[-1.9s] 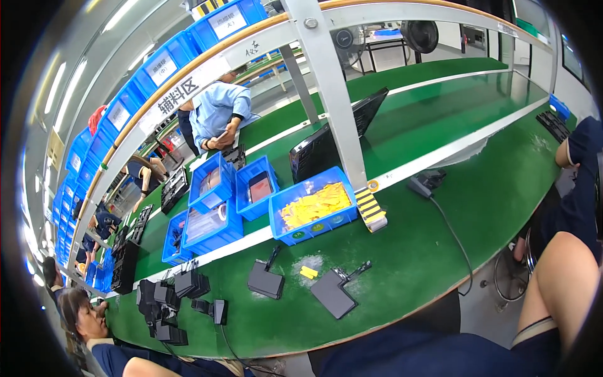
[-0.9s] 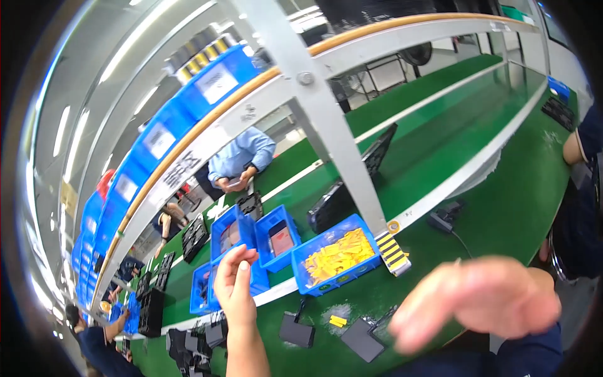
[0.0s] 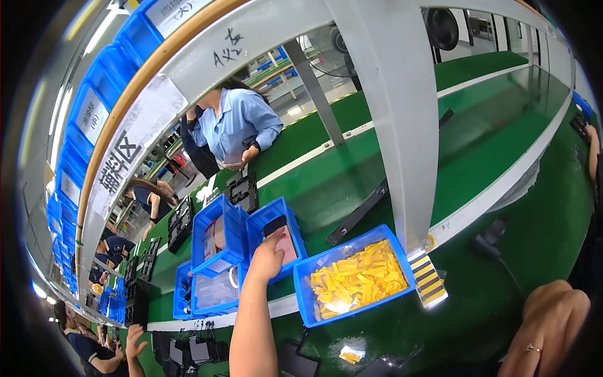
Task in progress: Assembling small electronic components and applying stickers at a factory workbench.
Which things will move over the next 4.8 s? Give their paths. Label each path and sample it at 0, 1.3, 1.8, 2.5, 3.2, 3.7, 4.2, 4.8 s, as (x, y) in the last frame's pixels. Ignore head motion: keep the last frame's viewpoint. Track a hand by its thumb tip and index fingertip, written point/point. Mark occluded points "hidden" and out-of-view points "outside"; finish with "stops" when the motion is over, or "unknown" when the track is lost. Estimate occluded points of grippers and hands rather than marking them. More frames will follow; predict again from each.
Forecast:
left hand: (279, 253)/(280, 230) (265, 255)/(262, 242) (272, 267)/(269, 252) (293, 265)/(285, 248) (269, 265)/(266, 250) (274, 259)/(271, 241) (276, 259)/(278, 232) (241, 269)/(233, 246)

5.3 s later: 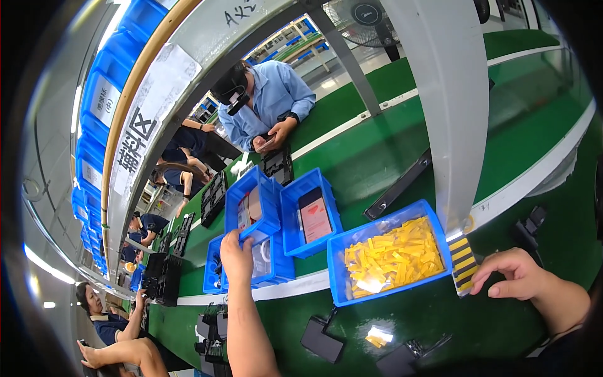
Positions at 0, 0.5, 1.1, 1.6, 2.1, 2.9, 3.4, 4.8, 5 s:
small blue bin holding tape rolls: (252, 205) (271, 188) (298, 188) (296, 188) (281, 236) (270, 198) (279, 192) (247, 215) (247, 215)
left hand: (250, 243)/(240, 233) (269, 229)/(259, 220) (286, 226)/(280, 220) (282, 228)/(276, 220) (272, 228)/(267, 220) (271, 231)/(265, 220) (266, 235)/(259, 227) (312, 253)/(307, 229) (313, 252)/(304, 227)
right hand: (486, 295)/(477, 281) (483, 299)/(475, 284) (480, 306)/(471, 288) (479, 308)/(471, 291) (554, 316)/(544, 297) unknown

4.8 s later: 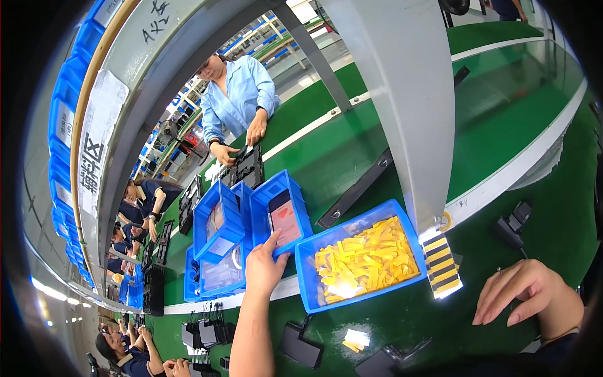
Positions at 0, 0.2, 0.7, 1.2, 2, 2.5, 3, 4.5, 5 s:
left hand: (286, 257)/(278, 232) (286, 256)/(274, 231) (280, 252)/(274, 231) (267, 238)/(263, 209) (266, 235)/(259, 205) (268, 237)/(273, 210) (273, 241)/(278, 212) (279, 243)/(274, 227) (273, 241)/(271, 230)

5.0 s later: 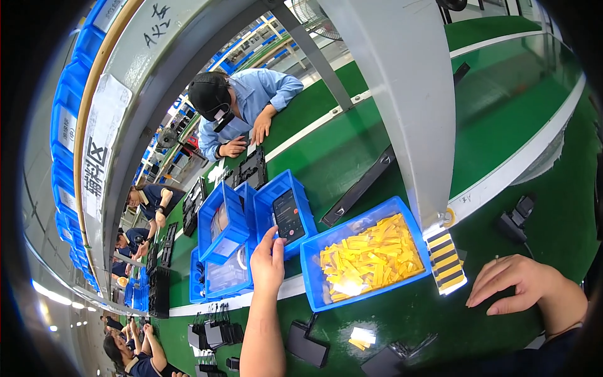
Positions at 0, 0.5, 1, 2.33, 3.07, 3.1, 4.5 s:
small blue bin holding tape rolls: (223, 222) (223, 222) (223, 222) (223, 222) (256, 192) (261, 191) (272, 212)
left hand: (279, 241)/(276, 230) (275, 241)/(270, 218) (283, 233)/(285, 199) (283, 232)/(284, 201) (256, 236)/(246, 227) (263, 233)/(254, 223) outside/(360, 370)

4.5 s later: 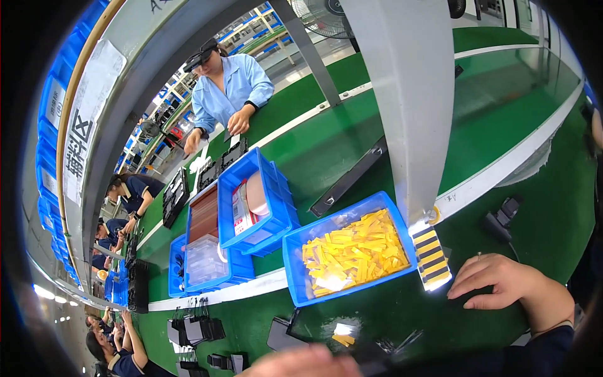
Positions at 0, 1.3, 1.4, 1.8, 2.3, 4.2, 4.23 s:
yellow and black striped sticker sheet: (431, 257) (431, 257) (431, 257) (431, 257) (431, 257) (372, 318) (372, 319)
left hand: (333, 376)/(348, 364) (290, 329)/(264, 305) (293, 336)/(258, 309) (309, 337)/(271, 308) (315, 334)/(271, 305) (351, 335)/(341, 320) (353, 336)/(343, 320)
right hand: (465, 307)/(454, 298) outside unknown

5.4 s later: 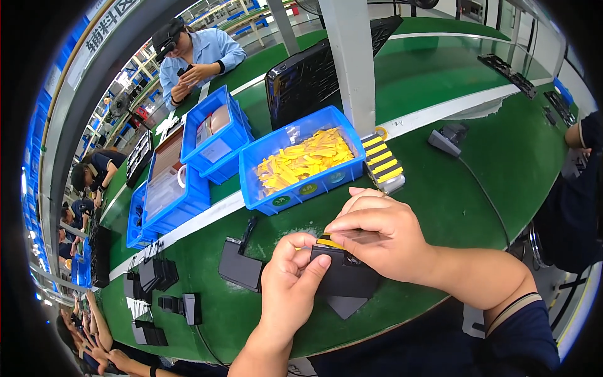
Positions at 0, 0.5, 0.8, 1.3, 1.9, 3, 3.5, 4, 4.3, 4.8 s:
yellow and black striped sticker sheet: (347, 238) (353, 253) (351, 253) (338, 263) (342, 255) (332, 230) (337, 215) (346, 223) (350, 210) (339, 239)
black L-shaped plate with flex tail: (344, 275) (345, 277) (345, 277) (329, 270) (334, 265) (334, 261) (239, 264) stops
black L-shaped plate with flex tail: (347, 304) (347, 304) (347, 304) (347, 304) (347, 304) (347, 304) (347, 304) (347, 304) (347, 304) (340, 282)
small yellow sticker backing strip: hidden hidden hidden hidden hidden hidden (320, 243) (324, 256) (309, 254) hidden
left hand: (326, 257)/(318, 240) (329, 257)/(326, 241) (332, 258)/(328, 241) (320, 257)/(316, 234) (320, 256)/(306, 229) (325, 254)/(312, 234) (226, 239)/(216, 227) (309, 251)/(306, 230) (305, 252)/(299, 230) (337, 267)/(328, 249)
right hand: (340, 240)/(335, 229) (336, 251)/(335, 236) (338, 248)/(333, 236) (344, 246)/(345, 235) (336, 253)/(341, 245) (339, 241)/(346, 232) (336, 245)/(342, 238) (334, 237)/(329, 227) (340, 222)/(333, 212) (341, 236)/(336, 227)

